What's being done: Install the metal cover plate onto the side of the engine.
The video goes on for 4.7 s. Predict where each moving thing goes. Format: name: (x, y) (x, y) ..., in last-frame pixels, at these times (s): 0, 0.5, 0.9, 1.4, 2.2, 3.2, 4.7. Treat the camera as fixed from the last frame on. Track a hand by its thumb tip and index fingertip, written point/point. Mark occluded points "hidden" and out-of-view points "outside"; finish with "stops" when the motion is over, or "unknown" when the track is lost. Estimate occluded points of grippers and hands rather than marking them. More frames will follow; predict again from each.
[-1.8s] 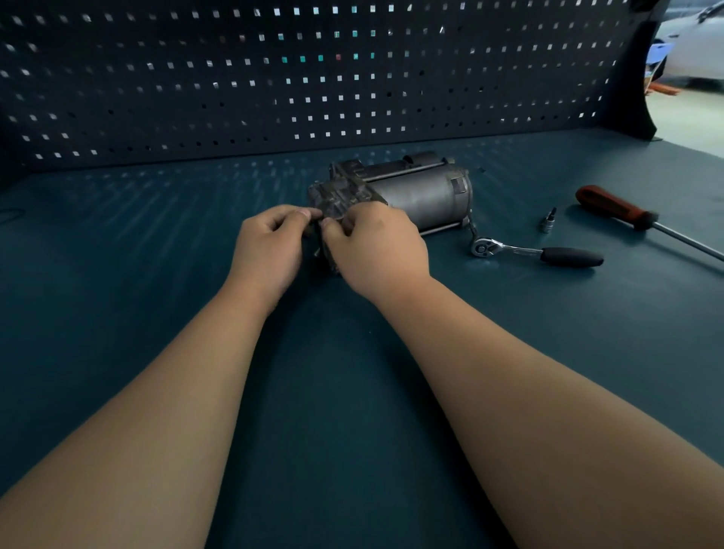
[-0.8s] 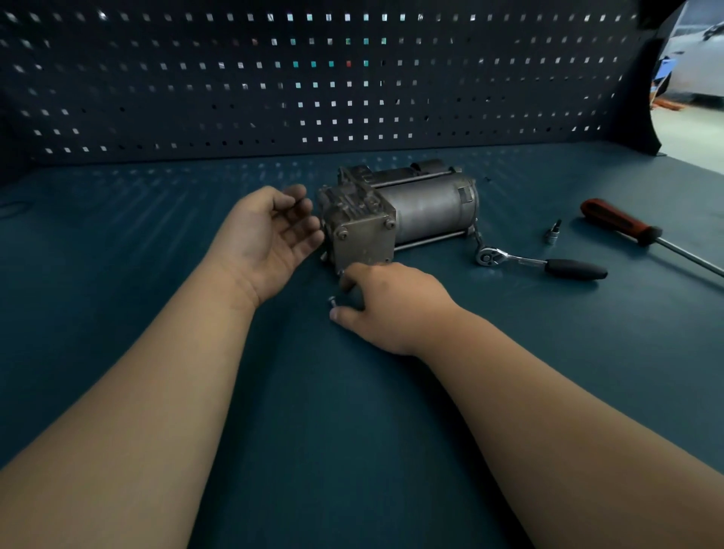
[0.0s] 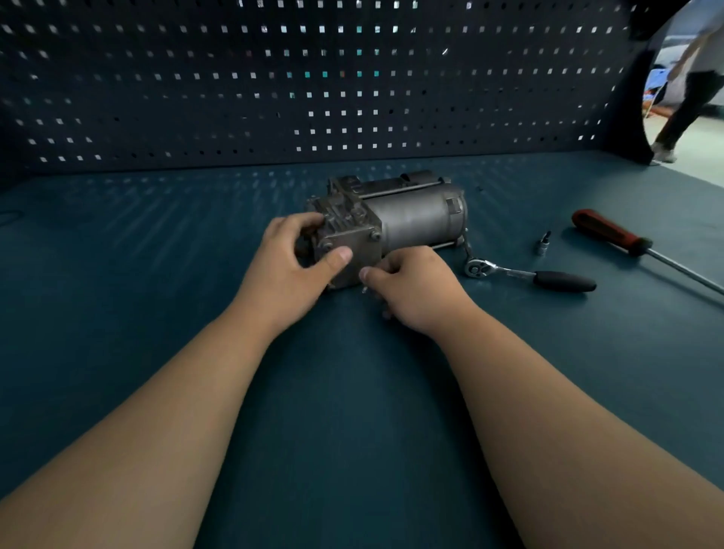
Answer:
small silver bolt: (365, 288) (379, 281) (389, 276) (374, 272) hidden hidden hidden
left hand: (341, 245)/(325, 216) (339, 251)/(313, 209) (339, 254)/(314, 211) (338, 253)/(312, 211) (341, 265)/(311, 217) stops
right hand: (359, 269)/(374, 289) (375, 272)/(367, 282) (397, 274)/(385, 275) (378, 270)/(369, 269) (377, 267)/(381, 277) (372, 272)/(377, 271) (372, 270)/(385, 268)

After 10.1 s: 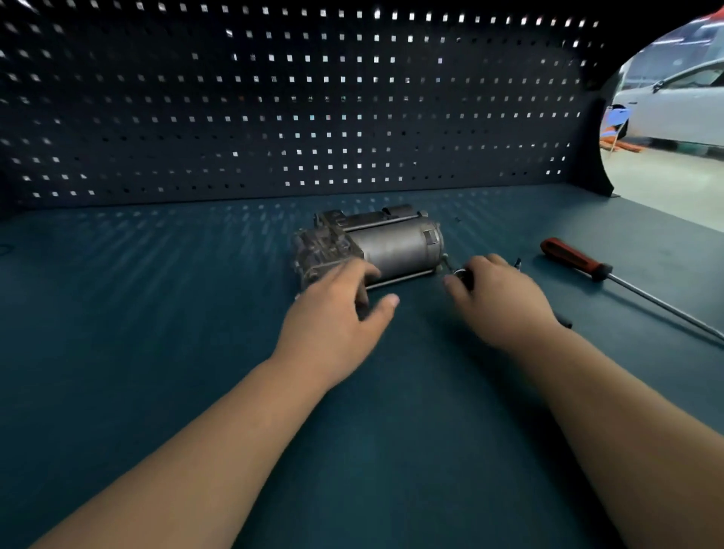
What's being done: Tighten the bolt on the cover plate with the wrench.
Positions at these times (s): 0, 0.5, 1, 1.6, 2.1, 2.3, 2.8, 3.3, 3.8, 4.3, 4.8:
ratchet wrench with black handle: (503, 297) (403, 292) (451, 271) (482, 253) (448, 264) (444, 271) (421, 285) (355, 349) (359, 349) (372, 333) (435, 268)
left hand: (392, 294)/(382, 280) (352, 261)/(364, 287) (375, 273)/(348, 293) (355, 264)/(339, 221) (357, 258)/(339, 224) (355, 255)/(339, 222) (353, 254)/(338, 225) (354, 255)/(340, 224) (351, 256)/(340, 223) (355, 254)/(341, 223) (353, 245)/(338, 246)
right hand: (445, 275)/(469, 285) (374, 316)/(392, 281) (396, 284)/(389, 293) (428, 295)/(425, 287) (414, 292)/(399, 286) (415, 299)/(399, 293) (407, 306)/(402, 307) (379, 331)/(384, 330) (381, 335)/(385, 330) (391, 322)/(391, 324) (384, 282)/(385, 287)

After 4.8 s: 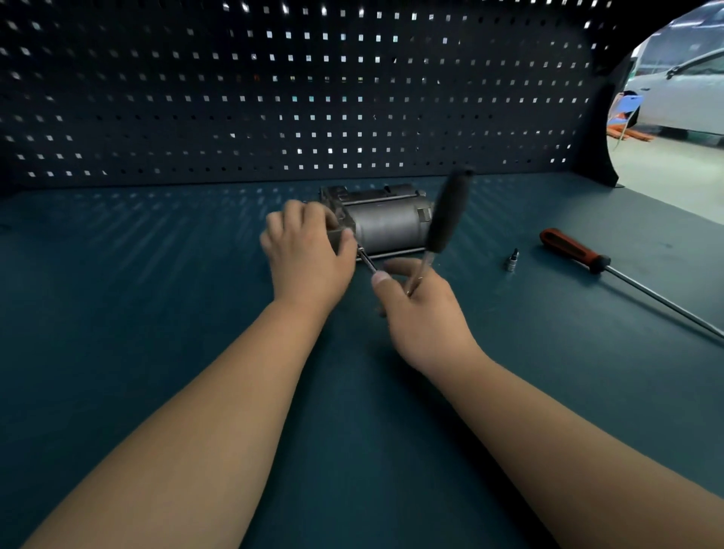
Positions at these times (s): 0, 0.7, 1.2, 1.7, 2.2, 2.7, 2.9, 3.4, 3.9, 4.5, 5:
ratchet wrench with black handle: (429, 257) (349, 309) (351, 307) (476, 288) (392, 278) (411, 272) (465, 288) (461, 268) (341, 331) (464, 290) (422, 271)
left hand: (348, 231)/(333, 232) (379, 266)/(378, 283) (354, 241)/(319, 204) (366, 253)/(371, 239) (370, 258)/(370, 249) (374, 256)/(373, 248) (374, 251)/(371, 248) (364, 253)/(373, 273) (374, 253)/(374, 284) (372, 243)/(373, 282) (369, 246)/(374, 263)
right hand: (377, 269)/(379, 274) (358, 298)/(381, 267) (342, 300)/(367, 278) (430, 267)/(409, 285) (369, 287)/(383, 290) (379, 268)/(381, 290) (407, 270)/(385, 283) (408, 261)/(389, 287) (369, 315)/(380, 280) (406, 270)/(380, 292) (380, 267)/(382, 293)

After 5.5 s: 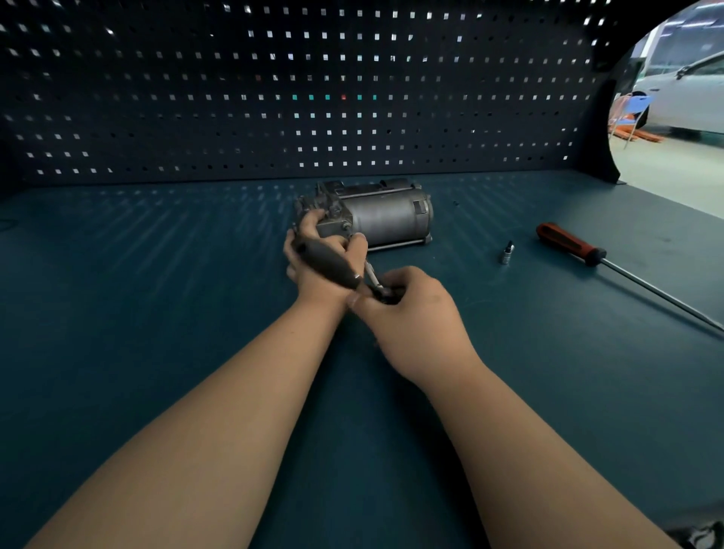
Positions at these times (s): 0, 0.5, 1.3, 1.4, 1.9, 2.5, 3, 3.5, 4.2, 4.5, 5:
ratchet wrench with black handle: (356, 283) (452, 286) (385, 273) (416, 259) (453, 287) (350, 290) (453, 272) (452, 289) (375, 273) (453, 285) (452, 285)
left hand: (357, 234)/(358, 243) (360, 229)/(363, 264) (355, 236)/(350, 242) (359, 231)/(360, 266) (365, 230)/(363, 267) (360, 233)/(359, 255) (369, 236)/(358, 279) (367, 240)/(363, 270) (367, 241)/(346, 237) (372, 236)/(366, 273) (365, 240)/(364, 265)
right hand: (351, 290)/(370, 289) (402, 268)/(380, 290) (357, 280)/(363, 281) (375, 265)/(365, 282) (403, 270)/(386, 282) (351, 288)/(364, 271) (404, 265)/(384, 277) (403, 273)/(383, 290) (360, 280)/(364, 272) (401, 271)/(383, 281) (398, 273)/(381, 286)

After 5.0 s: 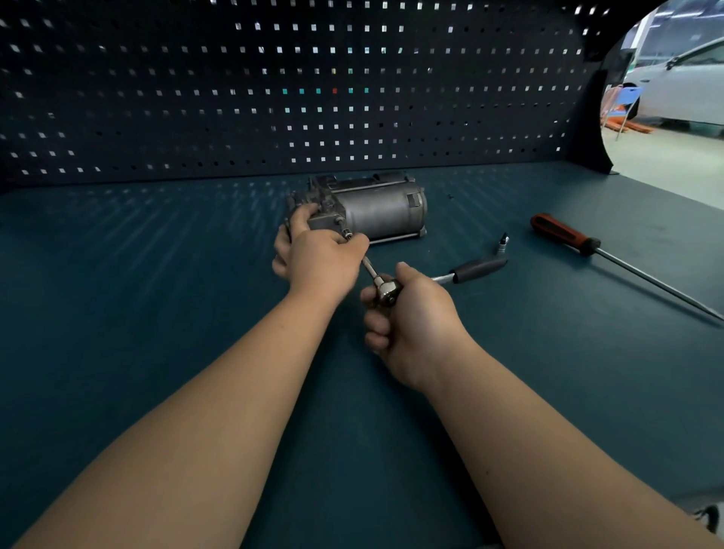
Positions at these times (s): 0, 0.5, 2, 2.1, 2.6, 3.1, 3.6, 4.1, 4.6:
ratchet wrench with black handle: (448, 277) (359, 282) (440, 270) (442, 267) (349, 281) (437, 265) (430, 249) (396, 253) (434, 266)
left hand: (359, 235)/(359, 259) (356, 237)/(349, 236) (354, 222)/(353, 260) (353, 222)/(353, 259) (353, 230)/(348, 236) (346, 222)/(352, 251) (346, 221)/(348, 258) stops
right hand: (393, 267)/(376, 280) (352, 282)/(362, 269) (391, 253)/(367, 267) (392, 251)/(369, 266) (338, 281)/(351, 271) (386, 249)/(364, 262) (378, 250)/(358, 270) (357, 258)/(352, 271) (383, 253)/(364, 269)

